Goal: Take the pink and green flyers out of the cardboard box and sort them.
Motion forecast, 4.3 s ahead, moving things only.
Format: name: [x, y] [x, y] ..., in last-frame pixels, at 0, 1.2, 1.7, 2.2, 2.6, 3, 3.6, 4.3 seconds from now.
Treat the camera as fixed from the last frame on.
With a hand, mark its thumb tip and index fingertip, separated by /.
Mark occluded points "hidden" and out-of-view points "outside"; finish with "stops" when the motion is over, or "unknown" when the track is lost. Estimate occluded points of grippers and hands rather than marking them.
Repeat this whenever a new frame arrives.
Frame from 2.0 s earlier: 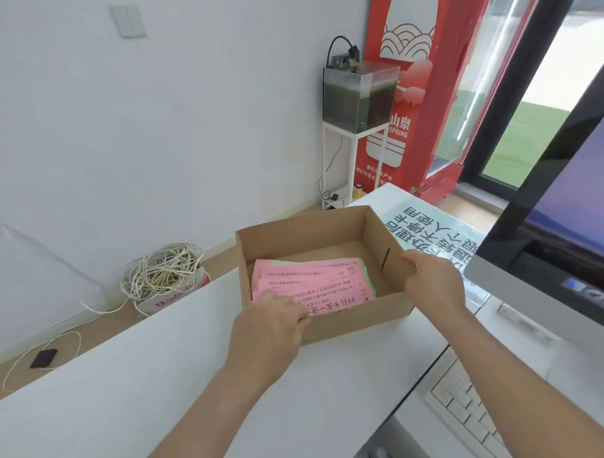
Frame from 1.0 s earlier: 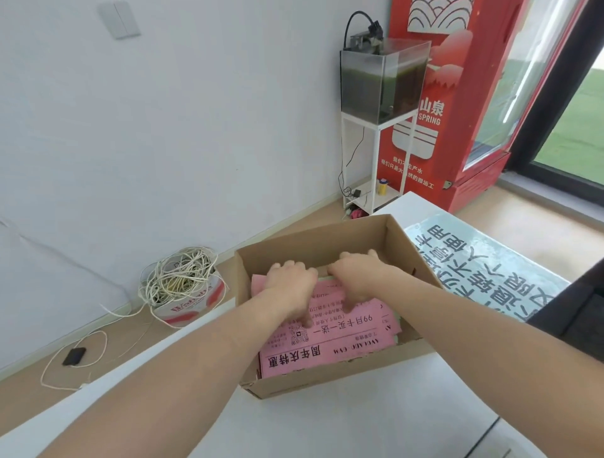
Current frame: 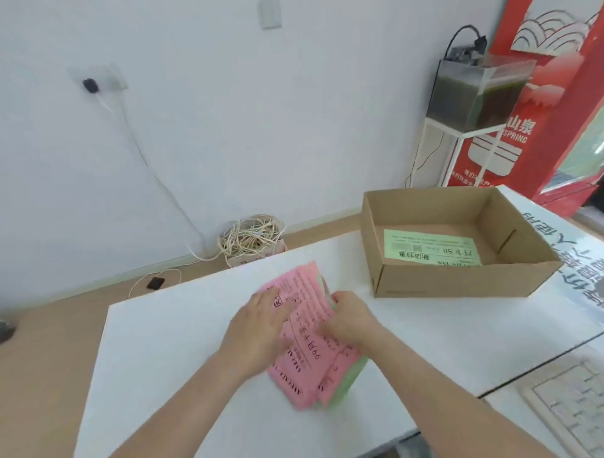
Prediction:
large pile of pink and green flyers: [311, 335] [346, 313] stops
green 88 flyer: [431, 248] [442, 248] [431, 232] [333, 224] [270, 326] [211, 343] [159, 318] [157, 319]
left hand: [294, 337]/[296, 296] [411, 261]/[411, 233] [441, 237]/[422, 216] [318, 187]/[315, 185] [211, 328]/[207, 307] [216, 381]/[216, 347] [158, 349]/[163, 322] [255, 351]/[263, 330]
right hand: [319, 328]/[327, 312] [452, 260]/[442, 219] [456, 218]/[454, 212] [356, 250]/[345, 225] [312, 311]/[305, 298] [266, 324]/[257, 293] [177, 359]/[186, 324] [274, 344]/[267, 327]

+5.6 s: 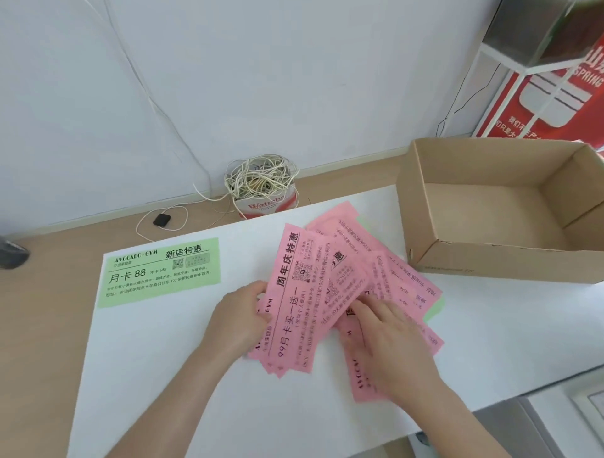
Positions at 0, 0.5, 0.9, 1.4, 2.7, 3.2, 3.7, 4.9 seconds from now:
thin bunch of pink 99 flyers: [307, 297] [272, 340] [234, 354] [212, 379] [193, 393] [174, 385] [144, 385] [112, 349]
left hand: [266, 313]/[281, 293] [216, 322]/[237, 313] [129, 335]/[151, 331] [199, 378]/[195, 369] [117, 404]/[139, 400] [163, 367]/[145, 310] [135, 410]/[104, 346] [81, 374]/[71, 369]
right hand: [340, 335]/[343, 309] [313, 321]/[309, 265] [300, 335]/[297, 304] [249, 357]/[272, 356] [262, 369]/[261, 319] [216, 315]/[238, 286] [205, 388]/[207, 308] [198, 331]/[184, 291]

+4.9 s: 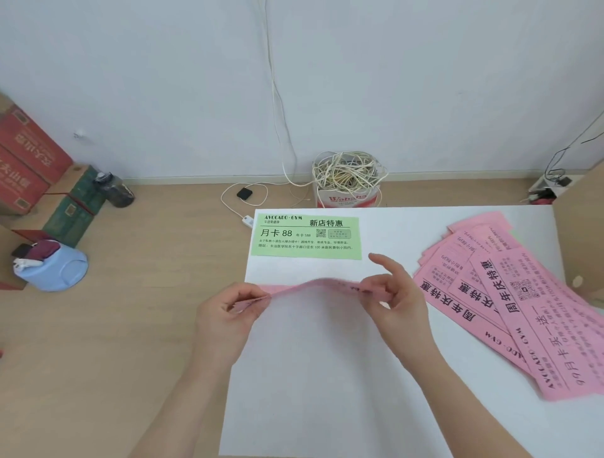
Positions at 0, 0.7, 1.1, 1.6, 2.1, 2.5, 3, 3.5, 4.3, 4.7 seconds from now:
open cardboard box: [580, 231] [580, 231] [580, 231] [580, 231] [580, 231] [580, 231] [580, 231] outside outside outside
large pile of pink and green flyers: [512, 300] [512, 300] [512, 300] [545, 327] [581, 335] [578, 327] [603, 327] [591, 340] outside outside
thin bunch of pink 99 flyers: [311, 289] [315, 284] [314, 289] [379, 246] [422, 243] [424, 241] [415, 239] stops
left hand: [267, 303]/[267, 297] [272, 295]/[260, 266] [275, 295]/[270, 285] [342, 242]/[344, 223] [393, 244]/[382, 199] [403, 258]/[390, 207] [407, 260]/[400, 238] [600, 415]/outside [603, 339]/outside [577, 348]/[544, 286]
right hand: [365, 296]/[369, 255] [370, 288]/[374, 243] [380, 287]/[376, 258] [429, 277]/[430, 257] [487, 273]/[487, 264] [489, 270]/[494, 238] [495, 260]/[490, 231] outside outside outside

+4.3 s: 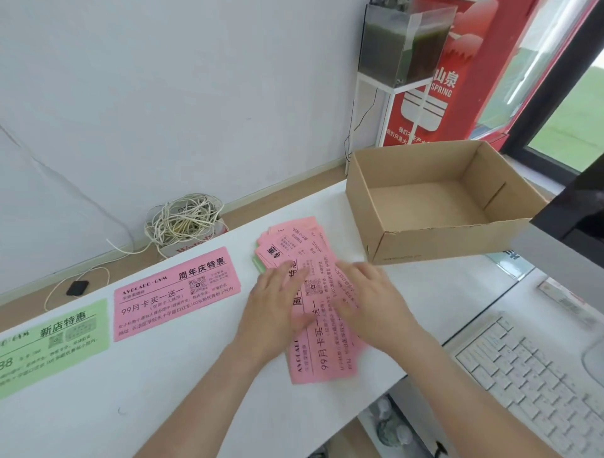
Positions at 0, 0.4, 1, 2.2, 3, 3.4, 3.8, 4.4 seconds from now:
large pile of pink and green flyers: [310, 297] [302, 296] [306, 277] stops
thicker bunch of pink 99 flyers: hidden [310, 319] [292, 331] [264, 276] [206, 351] [206, 351] [206, 351] [250, 356]
left hand: [317, 313]/[305, 266] [305, 331]/[269, 289] [258, 345]/[266, 343] [260, 307]/[253, 282] [323, 333]/[319, 301] [341, 339]/[327, 286] [323, 321]/[324, 297] [211, 372]/[229, 355]
right hand: [334, 297]/[337, 260] [324, 333]/[327, 291] [333, 295]/[329, 276] [307, 290]/[307, 299] [324, 300]/[342, 285] [362, 295]/[353, 287] [358, 289]/[341, 289] [313, 310]/[317, 281]

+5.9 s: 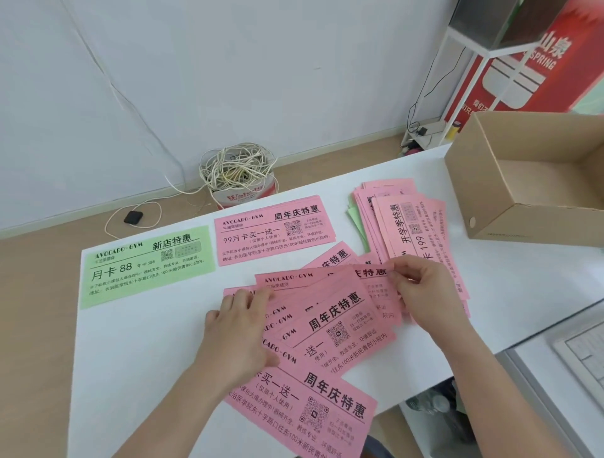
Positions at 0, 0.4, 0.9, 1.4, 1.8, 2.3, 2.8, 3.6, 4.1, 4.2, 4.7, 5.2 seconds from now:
thicker bunch of pink 99 flyers: [311, 335] [310, 334] [317, 350] [302, 337] [305, 334] [308, 331] [303, 344] [283, 339] [259, 326] [253, 317] [261, 303] [259, 297]
left hand: [286, 351]/[275, 285] [284, 351]/[284, 292] [245, 364]/[271, 354] [268, 332]/[265, 298] [252, 361]/[260, 338] [251, 348]/[254, 327] [274, 360]/[282, 275] [294, 378]/[286, 334] [214, 339]/[200, 290] [220, 330]/[209, 298] [235, 312]/[232, 292] [229, 319]/[217, 304]
right hand: [392, 271]/[381, 270] [399, 262]/[390, 260] [416, 248]/[408, 243] [359, 269]/[343, 258] [342, 267]/[332, 255] [366, 311]/[364, 307] [334, 285]/[342, 268] [304, 316]/[308, 295] [316, 286]/[300, 288] [314, 280]/[300, 285] [315, 287]/[293, 283] [312, 290]/[301, 255]

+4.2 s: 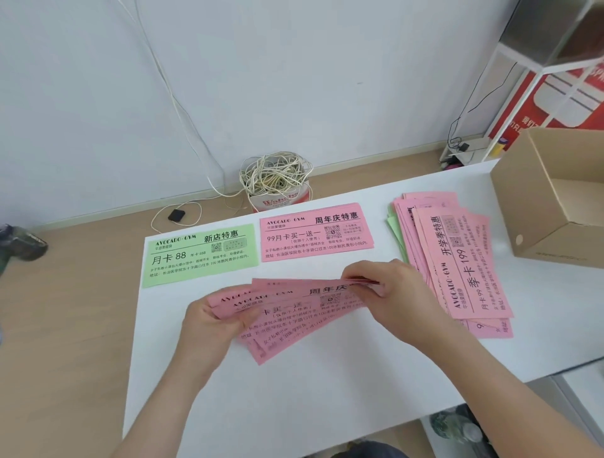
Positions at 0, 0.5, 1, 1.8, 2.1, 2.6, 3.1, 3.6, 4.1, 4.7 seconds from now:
large pile of pink and green flyers: [453, 263] [453, 263] [453, 263] [453, 263] [468, 248] [460, 251] [466, 251] stops
thicker bunch of pink 99 flyers: [294, 310] [302, 298] [301, 292] [321, 232] stops
pink 199 flyer: [462, 263] [462, 263] [462, 263] [462, 263] [469, 261] [449, 266] [456, 260] [411, 280] [375, 287] [325, 296]
pink 199 flyer: hidden hidden hidden hidden hidden hidden hidden hidden [387, 296] [433, 220]
left hand: [266, 317]/[258, 287] [278, 303]/[278, 284] [273, 309]/[264, 294] [280, 247]/[269, 202] [299, 266]/[311, 243] [456, 297]/[425, 256] [430, 272]/[419, 266] [366, 278]/[374, 270] [330, 275]/[334, 266] [289, 274]/[298, 267]
right hand: [355, 280]/[341, 283] [355, 287]/[334, 282] [352, 289]/[344, 255] [382, 228]/[383, 188] [392, 237]/[398, 201] [479, 291]/[487, 254] [481, 292]/[475, 286] [471, 274]/[477, 250] [424, 267]/[437, 274] [497, 227]/[501, 227]

